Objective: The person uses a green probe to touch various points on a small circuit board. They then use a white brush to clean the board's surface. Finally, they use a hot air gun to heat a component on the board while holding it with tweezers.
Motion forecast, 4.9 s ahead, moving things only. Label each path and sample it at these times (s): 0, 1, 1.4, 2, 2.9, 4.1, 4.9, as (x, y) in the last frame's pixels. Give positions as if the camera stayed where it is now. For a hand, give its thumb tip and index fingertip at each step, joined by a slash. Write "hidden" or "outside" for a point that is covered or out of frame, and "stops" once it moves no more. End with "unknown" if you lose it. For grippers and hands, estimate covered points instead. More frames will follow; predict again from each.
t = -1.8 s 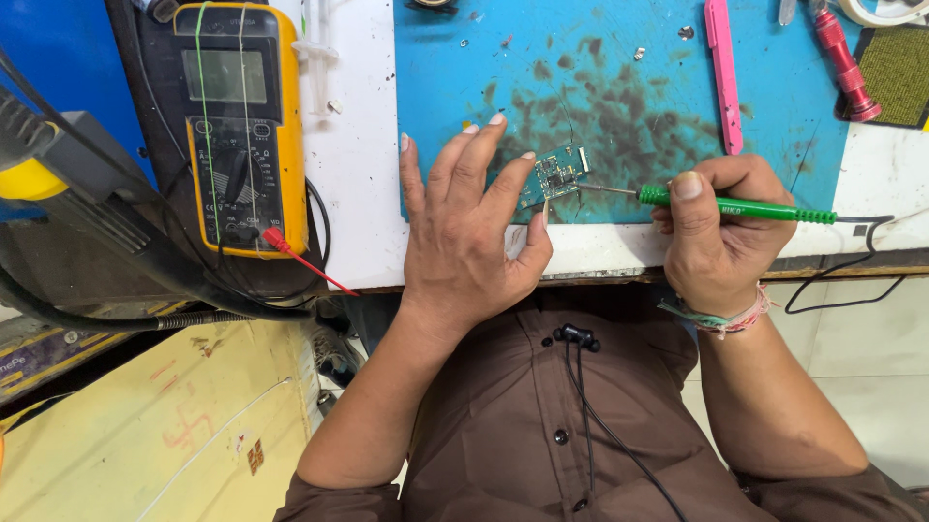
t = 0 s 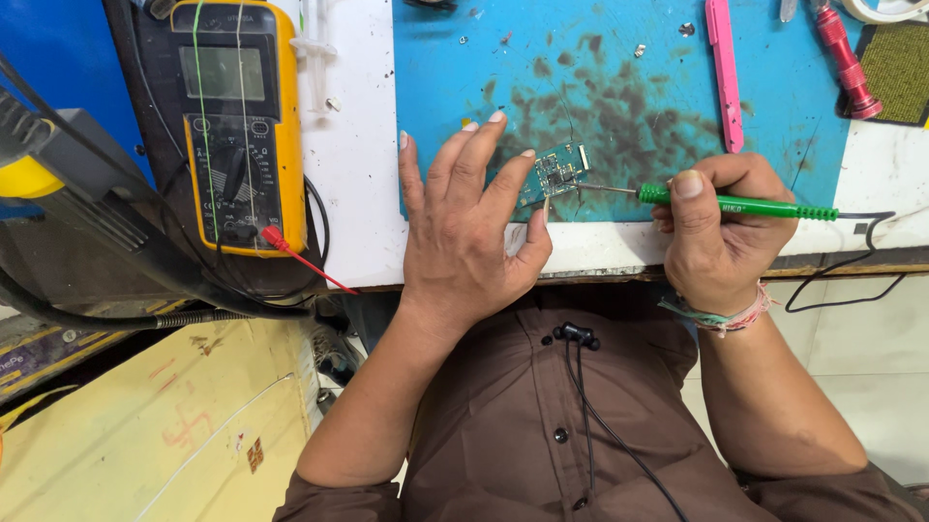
green-handled soldering probe: (708, 202) (707, 204) (707, 203) (707, 202) (706, 199) (699, 218) (692, 228)
right hand: (692, 171)/(687, 198) (690, 171)/(686, 198) (690, 171)/(686, 197) (691, 172)/(687, 197) (691, 170)/(689, 195) (682, 189)/(680, 208) (670, 201)/(677, 210)

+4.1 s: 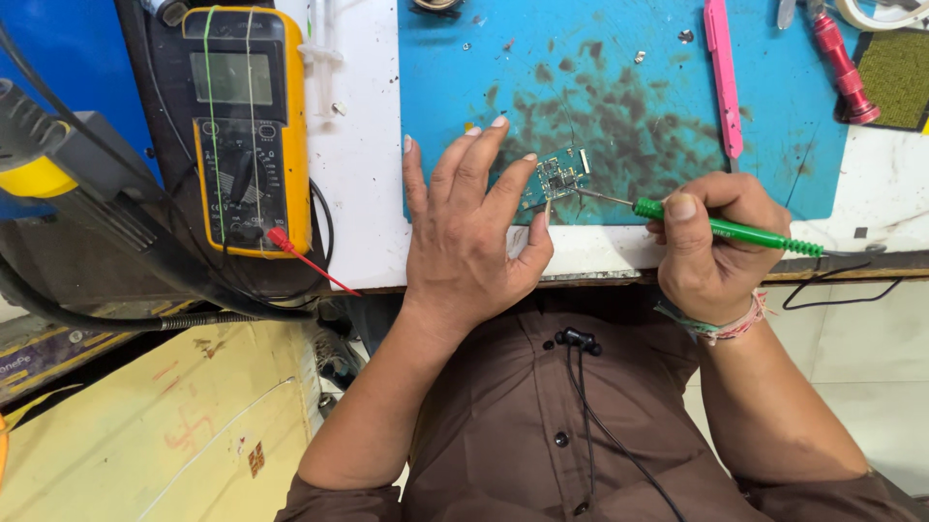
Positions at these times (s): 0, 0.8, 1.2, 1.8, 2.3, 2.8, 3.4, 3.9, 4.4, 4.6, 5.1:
green-handled soldering probe: (700, 222) (692, 232) (693, 232) (693, 232) (691, 229) (706, 190) (699, 195) (715, 193) (684, 274) (697, 290) (719, 268)
small green circuit board: (530, 187) (532, 183) (532, 187) (534, 184) (532, 184) (535, 186) (533, 184) (530, 183) (530, 192) (557, 206) (570, 197)
left hand: (543, 218)/(526, 162) (543, 218)/(529, 162) (542, 218)/(529, 162) (544, 216)/(530, 160) (543, 218)/(530, 160) (542, 218)/(532, 160) (543, 217)/(530, 160) (541, 215)/(529, 157) (539, 225)/(498, 194) (564, 258)/(538, 228) (551, 228)/(540, 163)
right hand: (682, 193)/(680, 212) (670, 205)/(678, 214) (671, 202)/(678, 212) (670, 202)/(675, 211) (671, 197)/(675, 208) (679, 168)/(679, 186) (679, 172)/(678, 190) (707, 169)/(700, 185) (665, 264)/(670, 248) (679, 282)/(677, 263) (701, 256)/(718, 243)

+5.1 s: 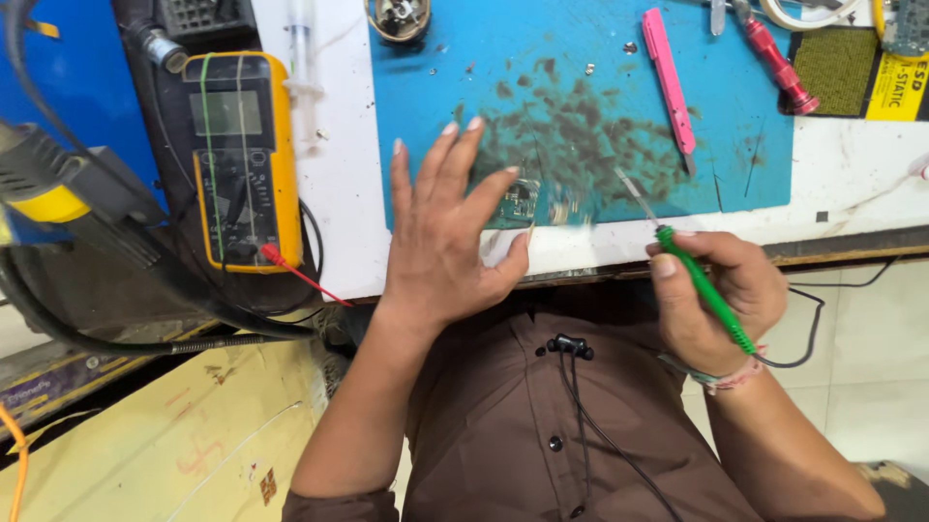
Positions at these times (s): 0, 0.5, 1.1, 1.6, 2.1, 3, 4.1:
green-handled soldering probe: (687, 264) (622, 253) (613, 254) (609, 259) (607, 260) (609, 264) (599, 273)
small green circuit board: (540, 203) (544, 185) stops
left hand: (525, 232)/(509, 172) (521, 231)/(502, 186) (522, 231)/(502, 190) stops
right hand: (669, 253)/(683, 240) (596, 235)/(611, 229) (591, 238)/(606, 235) (588, 243)/(601, 238) (585, 243)/(599, 238) (588, 246)/(601, 243) (581, 254)/(590, 253)

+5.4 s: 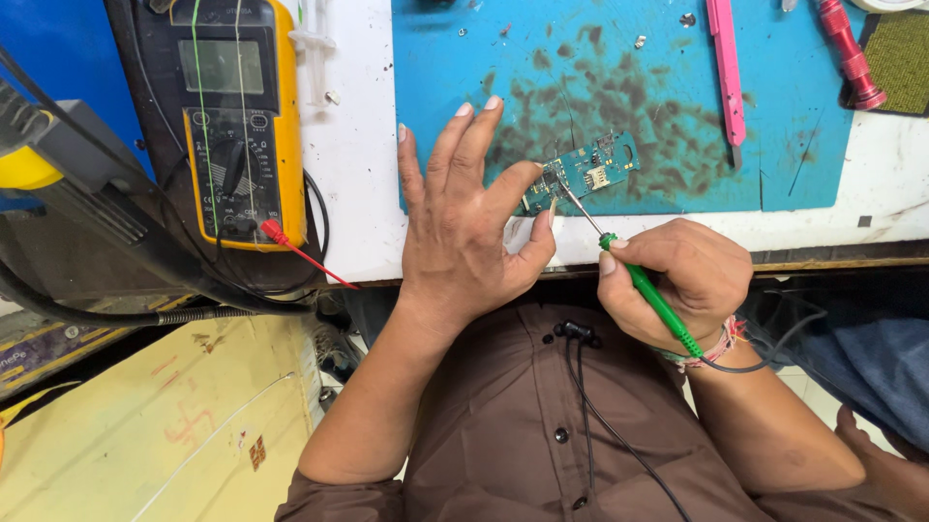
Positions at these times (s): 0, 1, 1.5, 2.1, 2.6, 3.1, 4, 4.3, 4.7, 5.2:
green-handled soldering probe: (631, 270) (638, 265) (633, 269) (622, 215) (704, 202) (663, 265) (645, 266) stops
small green circuit board: (579, 174) (582, 175) (581, 175) (575, 172) (560, 153) (555, 150) stops
left hand: (548, 216)/(532, 173) (550, 220)/(532, 173) (549, 219)/(532, 173) (551, 228)/(527, 179) (563, 225)/(545, 194) stops
right hand: (609, 248)/(619, 247) (618, 247)/(631, 245) (612, 249)/(625, 247) (593, 216)/(601, 174) (682, 198)/(697, 173) (646, 248)/(662, 237) (623, 249)/(639, 243) (623, 250)/(638, 243) (615, 253)/(626, 249) (615, 252)/(630, 244)

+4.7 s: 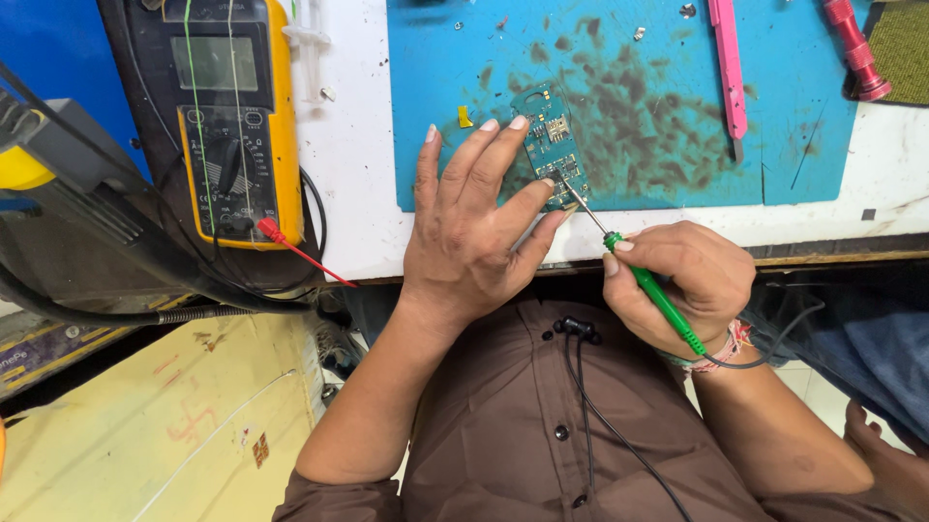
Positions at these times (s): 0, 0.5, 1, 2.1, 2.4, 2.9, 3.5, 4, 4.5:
green-handled soldering probe: (634, 267) (637, 262) (638, 260) (703, 228) (682, 234) (671, 241) (673, 241) (669, 234) (665, 235)
left hand: (562, 217)/(544, 190) (561, 217)/(543, 190) (561, 218)/(543, 191) (573, 173)/(563, 92) (569, 186)/(553, 112) (570, 185)/(555, 122) stops
right hand: (614, 250)/(624, 246) (614, 249)/(628, 241) (615, 246)/(630, 239) (687, 218)/(704, 201) (665, 216)/(684, 210) (650, 218)/(667, 217) (649, 219)/(668, 217) (646, 215)/(663, 213) (642, 215)/(660, 211)

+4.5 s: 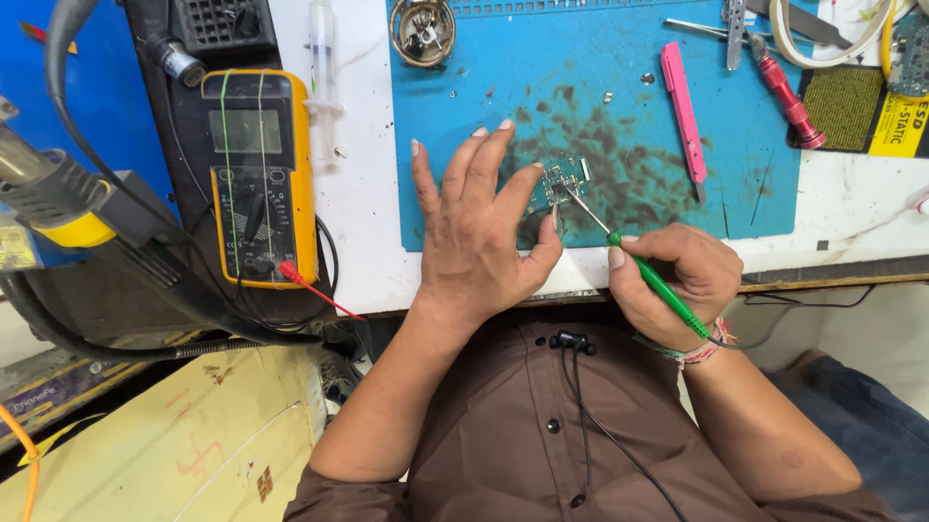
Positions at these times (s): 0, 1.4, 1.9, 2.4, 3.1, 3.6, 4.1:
green-handled soldering probe: (639, 264) (741, 292) hidden hidden hidden hidden hidden
white and pink toothbrush: outside outside outside outside (813, 207) (701, 207) (665, 190)
right hand: (617, 247)/(632, 243) (718, 260)/(720, 253) outside outside (854, 162)/(862, 134) (665, 195)/(651, 167) (652, 200)/(623, 179)

